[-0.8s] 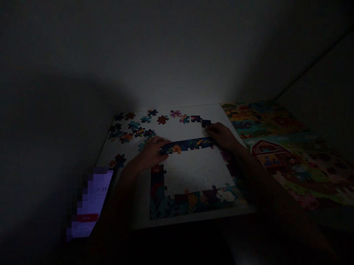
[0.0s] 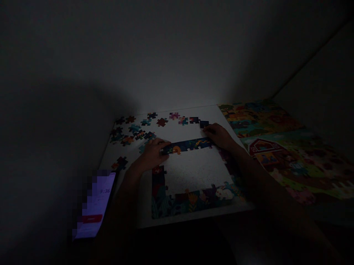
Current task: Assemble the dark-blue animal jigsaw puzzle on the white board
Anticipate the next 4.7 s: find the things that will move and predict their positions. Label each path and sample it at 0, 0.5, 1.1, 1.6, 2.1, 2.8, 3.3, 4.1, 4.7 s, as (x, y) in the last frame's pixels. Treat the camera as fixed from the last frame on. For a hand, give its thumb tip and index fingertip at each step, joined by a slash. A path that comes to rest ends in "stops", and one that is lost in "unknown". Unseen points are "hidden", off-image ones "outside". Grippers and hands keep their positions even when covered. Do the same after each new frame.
purple and red edge puzzle piece: (194, 120) (194, 120) (194, 120) (194, 120) (192, 119) (187, 121) (158, 156) (156, 161) (157, 161)
left hand: (166, 155)/(172, 145) (165, 156)/(172, 145) (150, 173)/(157, 165) (160, 189)/(163, 178) stops
right hand: (206, 132)/(202, 131) (204, 133)/(201, 132) (208, 129)/(205, 128) (215, 125)/(211, 125) (195, 123)/(194, 117) (187, 122)/(192, 119) (154, 153)/(156, 149) (151, 158)/(153, 154) (153, 160)/(150, 158)

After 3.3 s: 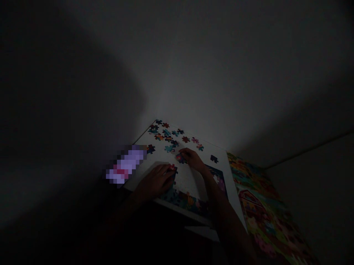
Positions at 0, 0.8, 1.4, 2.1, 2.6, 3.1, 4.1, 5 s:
purple and red edge puzzle piece: (181, 158) (177, 160) stops
dark-blue corner puzzle piece: (214, 159) (214, 159) (214, 159) (214, 159) (213, 159) (212, 158) (216, 158) (175, 149)
left hand: (171, 181)/(175, 173) (172, 181)/(176, 172) (171, 181)/(174, 173) (169, 180)/(174, 171) (169, 178)/(175, 169) (169, 178)/(174, 168) (173, 170)/(176, 166) (173, 171)/(176, 165)
right hand: (180, 154)/(180, 153) (176, 156)/(175, 155) (172, 159)/(170, 156) (171, 160)/(170, 157) (205, 152)/(204, 148) (212, 159)/(213, 155) (215, 160)/(219, 159) (175, 151)/(178, 148)

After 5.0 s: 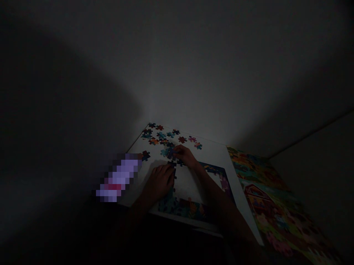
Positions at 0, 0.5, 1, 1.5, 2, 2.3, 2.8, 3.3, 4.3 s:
left hand: (172, 176)/(175, 170) (162, 166)/(169, 158) (170, 167)/(173, 160) (171, 169)/(174, 162) (171, 169)/(175, 163) (172, 169)/(175, 164) (177, 165)/(177, 160) (179, 163)/(179, 158) (169, 179)/(171, 168)
right hand: (172, 155)/(175, 151) (174, 154)/(175, 152) (173, 156)/(173, 153) (174, 154)/(171, 153) (181, 164)/(181, 156) (181, 166)/(181, 158) (181, 165)/(181, 157) (213, 153)/(212, 148) (221, 197)/(226, 182)

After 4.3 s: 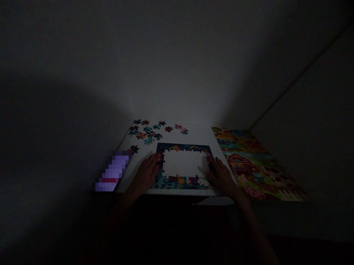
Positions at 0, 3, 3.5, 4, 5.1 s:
right hand: (207, 170)/(210, 157) (182, 137)/(180, 135) (159, 136)/(158, 135) (159, 138)/(158, 135) (157, 128)/(158, 126)

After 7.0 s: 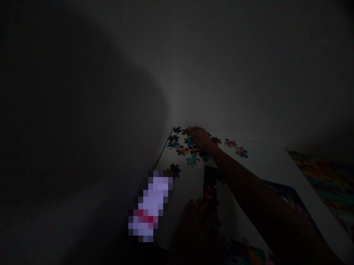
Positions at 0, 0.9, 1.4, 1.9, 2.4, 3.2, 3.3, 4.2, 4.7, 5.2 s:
red-orange puzzle piece: (216, 141) (222, 146) (230, 147) (230, 147) (230, 147) (230, 147) (228, 147) (237, 166) (243, 182) (250, 195)
teal and pink puzzle piece: (242, 152) (246, 152) (248, 152) (249, 155) stops
navy and light-blue puzzle piece: (204, 155) (204, 155) (204, 155) (217, 159) (221, 161) stops
left hand: (215, 232)/(217, 209) (199, 162)/(202, 152) (204, 160)/(206, 156) (209, 161)/(212, 158) (214, 166)/(218, 161) (218, 169)/(217, 158) (218, 169)/(217, 158) (218, 168)/(218, 158) (218, 167)/(218, 159) (223, 190)/(226, 183)
right hand: (191, 134)/(189, 132) (220, 146)/(215, 144) (247, 161)/(238, 155) (267, 172)/(262, 165) (267, 172)/(261, 165) (241, 154)/(236, 149) (229, 151)/(227, 147) unknown

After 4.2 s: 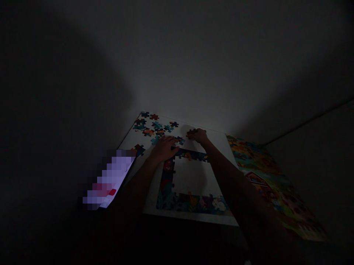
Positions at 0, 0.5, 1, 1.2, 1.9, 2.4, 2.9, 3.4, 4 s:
red-orange puzzle piece: (190, 145) (192, 154) (194, 162) (193, 163) (186, 179) (182, 183) (181, 184) (181, 185) (181, 188)
left hand: (178, 148)/(179, 141) (178, 147)/(179, 142) (178, 162)/(181, 158) (175, 189)/(176, 173) (179, 198)/(175, 177) (172, 200)/(177, 193) stops

